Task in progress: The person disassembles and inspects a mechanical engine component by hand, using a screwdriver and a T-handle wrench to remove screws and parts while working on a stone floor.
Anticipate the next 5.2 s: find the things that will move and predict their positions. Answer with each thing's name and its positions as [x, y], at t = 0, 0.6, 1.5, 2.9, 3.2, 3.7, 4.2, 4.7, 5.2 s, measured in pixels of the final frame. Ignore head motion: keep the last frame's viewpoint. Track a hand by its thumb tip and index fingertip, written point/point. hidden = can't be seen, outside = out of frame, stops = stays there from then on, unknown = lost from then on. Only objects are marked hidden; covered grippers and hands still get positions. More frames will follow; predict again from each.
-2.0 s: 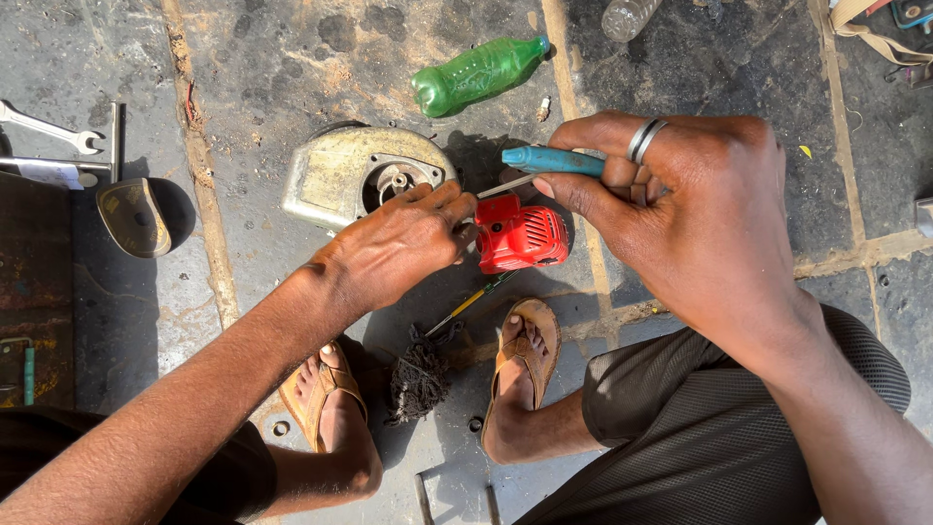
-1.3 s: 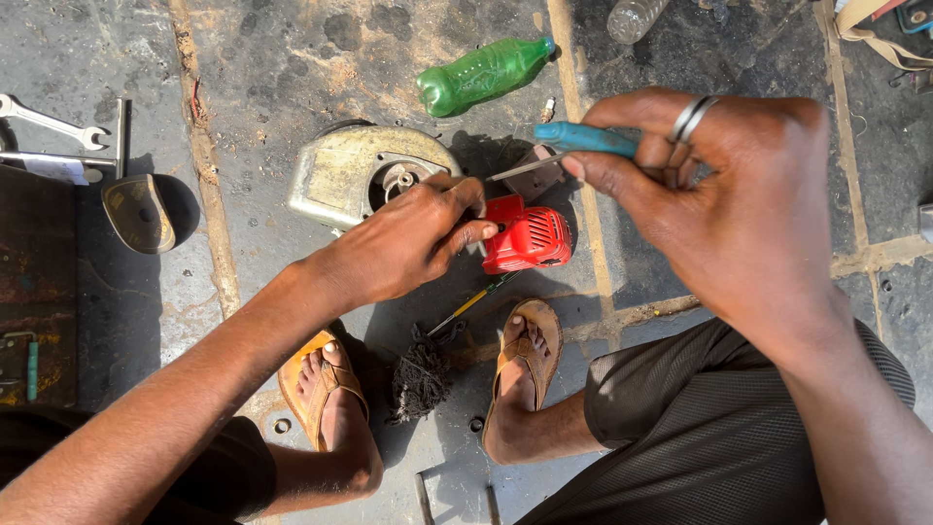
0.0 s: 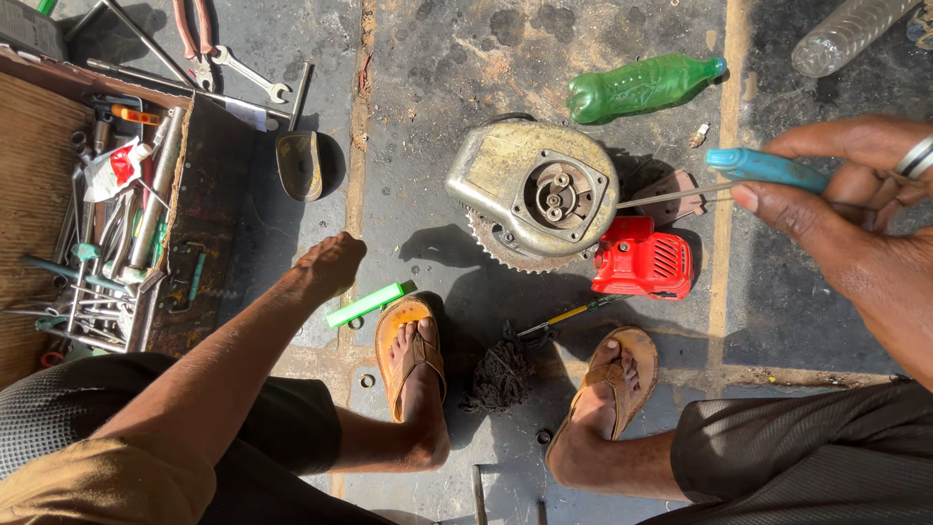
blue T-handle wrench: [752, 172] [734, 174] [738, 193] hidden hidden hidden hidden hidden [552, 198]
small dark screw: hidden hidden [359, 246] [230, 262] stops
left hand: [346, 261]/[352, 257] [324, 252]/[330, 250] [333, 249]/[349, 240] [494, 187]/[499, 182] [490, 171]/[496, 165] [518, 139]/[526, 132] [549, 121]/[559, 115] [410, 192]/[433, 119] [442, 219]/[501, 81]
right hand: [754, 202]/[772, 160] [738, 201]/[750, 158] [732, 214]/[746, 187] [200, 363]/[187, 329] [188, 375]/[177, 340] [198, 371]/[193, 337] [175, 408]/[176, 375] [357, 428]/[351, 397] [547, 226]/[530, 182]

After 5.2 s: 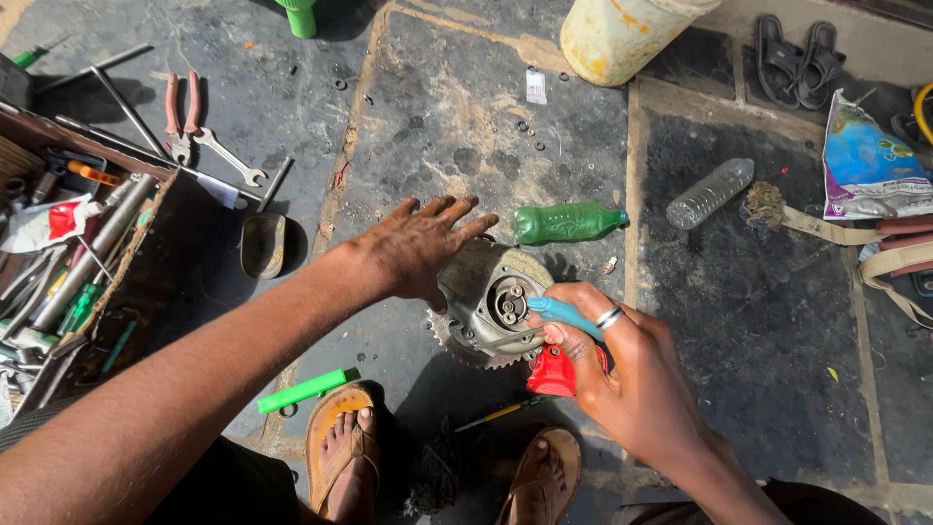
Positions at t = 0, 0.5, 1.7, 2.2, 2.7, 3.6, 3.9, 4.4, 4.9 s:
blue T-handle wrench: [557, 314] [542, 305] [484, 291] [469, 321] [504, 319] [489, 292] [507, 283] [495, 308] [509, 283]
left hand: [433, 317]/[493, 216] [436, 315]/[491, 242] [456, 333]/[531, 245] [455, 328]/[531, 244] [452, 330]/[531, 241] [469, 302]/[490, 300] [460, 303]/[477, 301] [466, 307]/[480, 299] [475, 312]/[487, 310]
right hand: [553, 334]/[541, 301] [542, 313]/[533, 290] [481, 319]/[479, 277] [470, 310]/[477, 302] [525, 338]/[494, 343] [524, 306]/[499, 283] [500, 319]/[514, 254] [517, 299]/[487, 280] [521, 306]/[508, 262]

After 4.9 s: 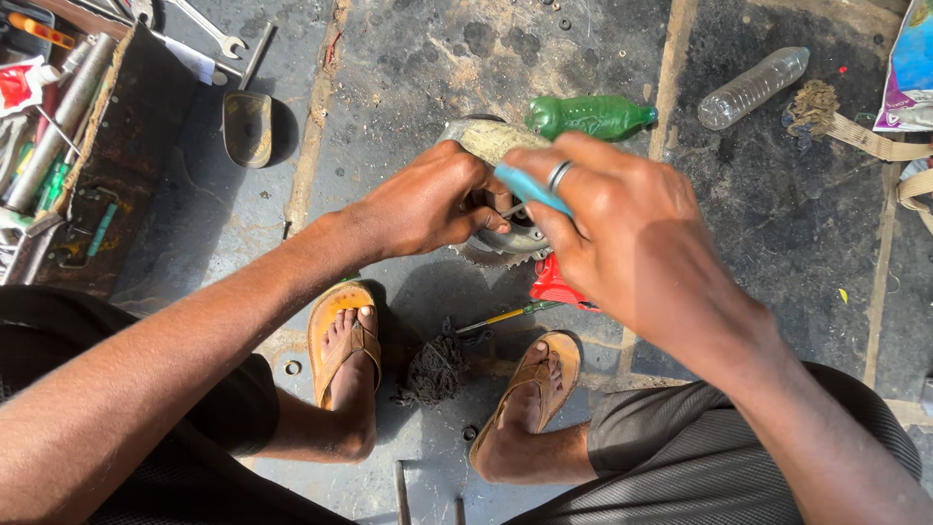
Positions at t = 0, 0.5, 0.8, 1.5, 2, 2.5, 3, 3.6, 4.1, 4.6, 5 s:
blue T-handle wrench: [528, 190] [516, 180] [517, 200] [509, 185] [518, 183] [517, 202] [518, 215] [507, 196] [510, 184] [504, 205] [509, 169]
left hand: [486, 223]/[500, 221] [497, 228]/[507, 215] [497, 235]/[509, 224] [510, 233]/[500, 209] [497, 228]/[515, 215] [520, 247]/[482, 225] [472, 239]/[518, 229] [503, 233]/[507, 211] [507, 233]/[490, 217] [493, 231]/[503, 221] [508, 208]/[511, 203]
right hand: [540, 215]/[528, 162] [525, 223]/[545, 159] [551, 222]/[502, 219] [547, 227]/[516, 194] [524, 241]/[508, 204] [601, 169]/[579, 143] [609, 165]/[598, 146] [627, 165]/[615, 144] [620, 173]/[592, 146] stops

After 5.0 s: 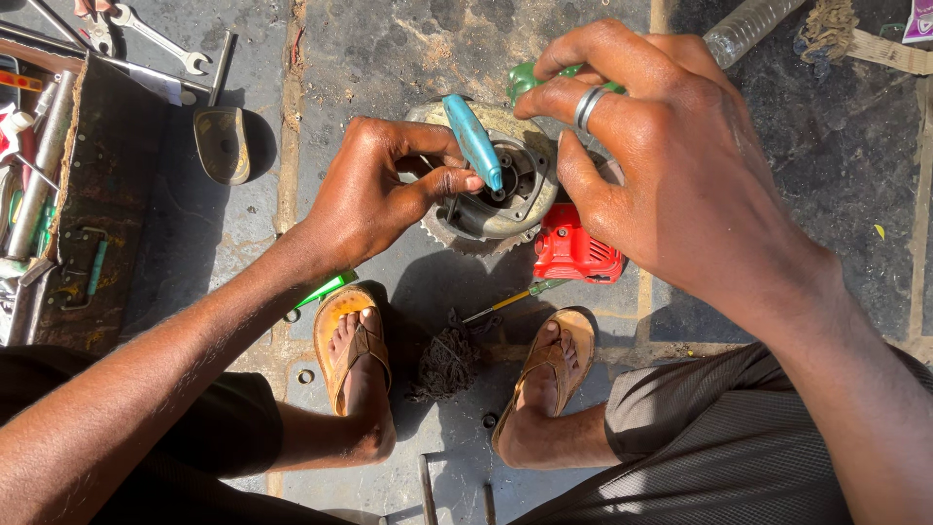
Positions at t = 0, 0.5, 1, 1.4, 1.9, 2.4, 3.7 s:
blue T-handle wrench: [471, 144] [470, 135] [485, 175] [484, 164] [478, 167] [460, 170] [474, 139]
left hand: [475, 186]/[478, 180] [467, 183]/[474, 174] [482, 195]/[484, 189] [479, 213]/[482, 193] [472, 199]/[454, 202] [438, 208]/[474, 194] [474, 197]/[448, 197]
right hand: [578, 139]/[538, 109] [563, 147]/[532, 115] [556, 156]/[526, 124] [578, 131]/[541, 92] [580, 127]/[542, 90] [578, 129]/[547, 86] [589, 138]/[553, 91]

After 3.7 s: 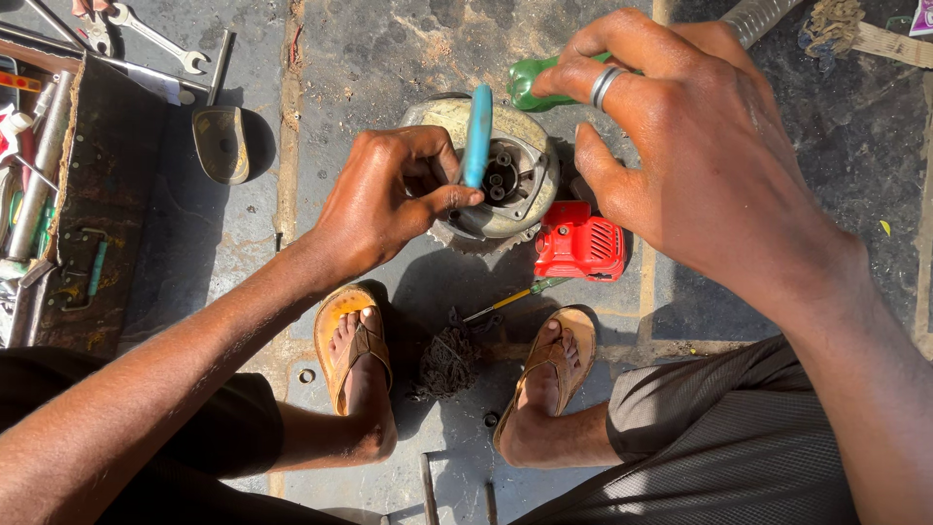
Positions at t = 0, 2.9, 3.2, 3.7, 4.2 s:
blue T-handle wrench: [477, 139] [575, 109] [608, 126] [579, 115] [588, 112]
left hand: [476, 197]/[451, 197] [578, 177]/[573, 133] [548, 191]/[579, 147] [566, 190]/[537, 167] [530, 187]/[554, 150]

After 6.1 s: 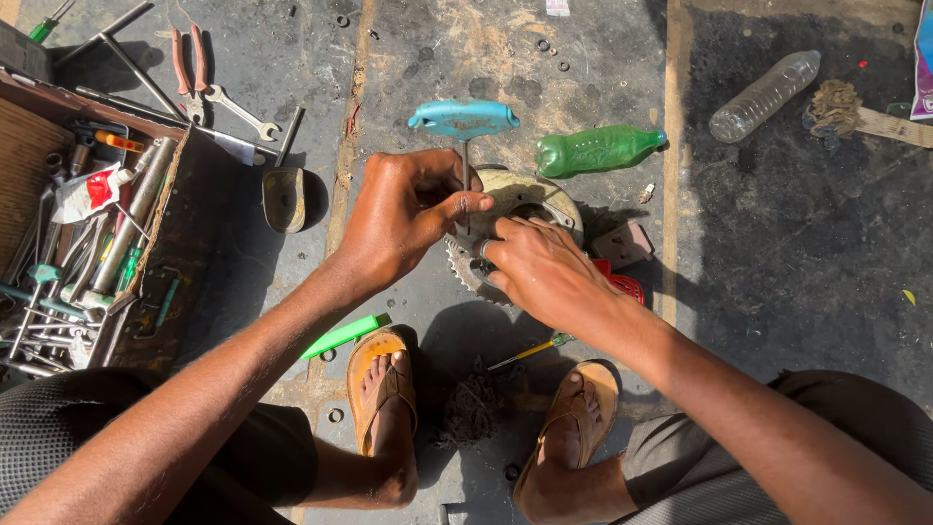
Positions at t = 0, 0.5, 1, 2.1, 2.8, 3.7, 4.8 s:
blue T-handle wrench: [464, 128] [454, 113] [455, 126] [455, 216] [455, 192] [453, 207] [447, 199]
left hand: [489, 207]/[468, 209] [491, 196]/[469, 203] [497, 202]/[491, 196] [499, 256]/[489, 243] [489, 250]/[506, 241] [510, 255]/[496, 239] [495, 256]/[503, 252]
right hand: [494, 283]/[495, 262] [506, 290]/[507, 294] [512, 271]/[508, 270] [600, 205]/[598, 219] [610, 210]/[608, 210] [604, 210]/[600, 222] [594, 217]/[591, 222]

